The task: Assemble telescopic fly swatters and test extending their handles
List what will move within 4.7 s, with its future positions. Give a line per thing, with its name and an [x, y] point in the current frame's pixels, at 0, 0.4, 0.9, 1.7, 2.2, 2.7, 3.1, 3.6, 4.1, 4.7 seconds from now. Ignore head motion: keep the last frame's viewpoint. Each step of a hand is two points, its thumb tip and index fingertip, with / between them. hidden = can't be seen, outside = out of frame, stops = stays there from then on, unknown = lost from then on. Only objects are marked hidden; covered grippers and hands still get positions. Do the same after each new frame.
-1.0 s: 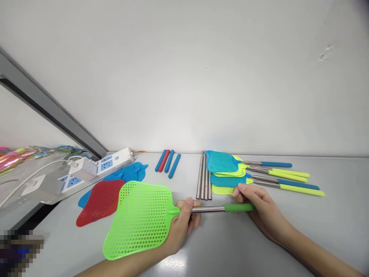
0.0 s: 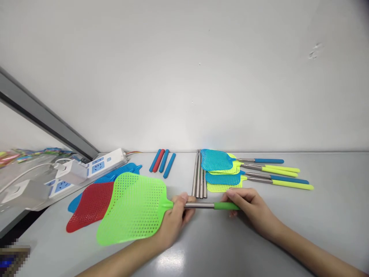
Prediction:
green mesh swatter head: [134, 208] [131, 178] [187, 113] [189, 124] [194, 136] [191, 121] [195, 133] [193, 135] [196, 137] [196, 127]
telescopic rod with green grip: [210, 205] [204, 200] [218, 216] [222, 217] [223, 212] [225, 197] [222, 205] [226, 208] [231, 212] [239, 229]
left hand: [185, 190]/[185, 220] [180, 182]/[188, 199] [182, 139]/[208, 163] [185, 143]/[205, 166] [200, 149]/[207, 164] [203, 141]/[211, 152] [220, 159]/[212, 176] [222, 163]/[210, 180] [224, 163]/[212, 181] [239, 172]/[219, 196]
right hand: [227, 194]/[222, 205] [221, 208]/[215, 215] [225, 224]/[224, 247] [229, 224]/[244, 260] [232, 229]/[252, 259] [231, 199]/[224, 215] [227, 207]/[224, 226] [230, 209]/[231, 231] [236, 214]/[245, 240] [238, 233]/[256, 263]

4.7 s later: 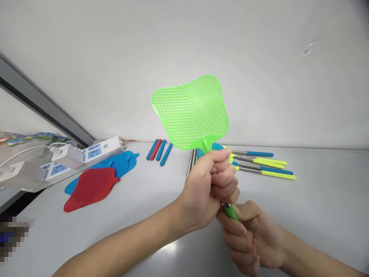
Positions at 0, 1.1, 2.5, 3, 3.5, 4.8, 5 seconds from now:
green mesh swatter head: [193, 113] [180, 120] [192, 148] [188, 147] [183, 135] [180, 128] [180, 129]
telescopic rod with green grip: [225, 204] [215, 191] [223, 203] [220, 197] [217, 188] [211, 180] [210, 180]
left hand: [228, 155]/[210, 176] [202, 129]/[201, 157] [201, 150]/[202, 169] [197, 148]/[200, 169] [194, 140]/[199, 162] [204, 141]/[200, 150] [204, 142]/[199, 151]
right hand: [225, 209]/[237, 231] [221, 194]/[223, 221] [227, 209]/[256, 239] [226, 205]/[246, 223] [219, 193]/[234, 214] [217, 187]/[210, 193] [216, 188]/[209, 194]

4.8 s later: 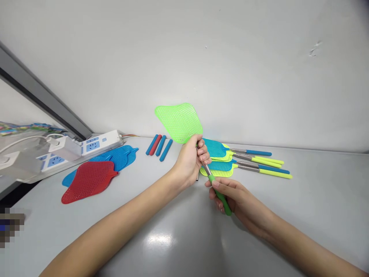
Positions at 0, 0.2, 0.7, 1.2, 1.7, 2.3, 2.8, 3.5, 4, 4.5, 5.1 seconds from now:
green mesh swatter head: [181, 123] [181, 124] [181, 125] [180, 125] [178, 127] [179, 131] [182, 136] [182, 140] [172, 131] [139, 158] [143, 206]
telescopic rod with green grip: [210, 175] [210, 176] [209, 176] [209, 176] [209, 177] [209, 180] [214, 183] [214, 180] [206, 184] [198, 197] [226, 226]
left hand: [205, 137]/[200, 146] [204, 138]/[200, 147] [203, 139]/[199, 147] [203, 140]/[199, 147] [192, 133]/[198, 148] [188, 135]/[199, 150] [191, 141]/[199, 157] [191, 143]/[198, 157] [184, 137]/[193, 152] [159, 160]/[180, 170] [176, 203]/[187, 227]
right hand: [216, 183]/[209, 189] [215, 183]/[208, 189] [214, 184]/[210, 192] [213, 185]/[210, 192] [214, 183]/[211, 191] [218, 187]/[209, 192] [222, 188]/[217, 199] [221, 187]/[219, 194] [213, 183]/[205, 194] [223, 191]/[207, 195] [209, 202]/[193, 208]

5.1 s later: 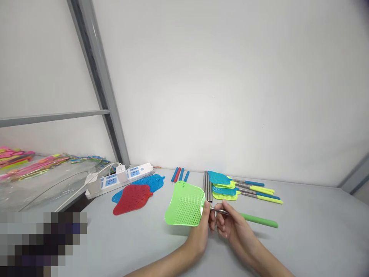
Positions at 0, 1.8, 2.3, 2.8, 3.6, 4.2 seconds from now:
green mesh swatter head: [186, 205] [189, 219] [190, 217] [190, 215] [190, 211] [191, 212]
telescopic rod with green grip: [238, 215] [239, 226] [238, 222] [239, 221] [240, 221] [243, 225]
left hand: [206, 201]/[213, 222] [215, 217]/[216, 238] unknown
right hand: [226, 202]/[216, 205] [217, 217]/[223, 231] [217, 215]/[223, 231] [219, 213]/[225, 226] [220, 212]/[225, 226] [221, 213]/[226, 231]

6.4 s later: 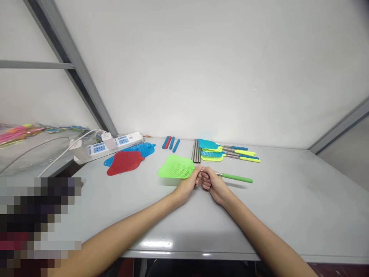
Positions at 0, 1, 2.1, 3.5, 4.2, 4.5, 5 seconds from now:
green mesh swatter head: hidden [172, 161] [169, 157] [166, 153] [164, 151] stops

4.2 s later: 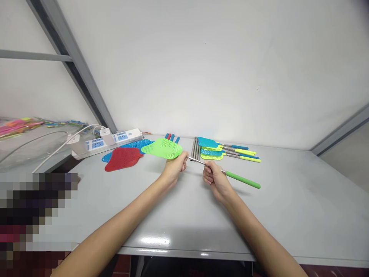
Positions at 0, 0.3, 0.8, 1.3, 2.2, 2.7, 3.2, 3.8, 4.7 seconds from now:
green mesh swatter head: [163, 148] [162, 148] [161, 147] [160, 146] [158, 144] [157, 144] [156, 143] stops
left hand: [188, 154]/[183, 162] [188, 154]/[182, 161] [186, 152]/[181, 159] [184, 152]/[179, 158] [182, 150]/[177, 157] [181, 150]/[176, 156] [180, 149]/[174, 156] [179, 148]/[173, 155] [177, 148]/[171, 153]

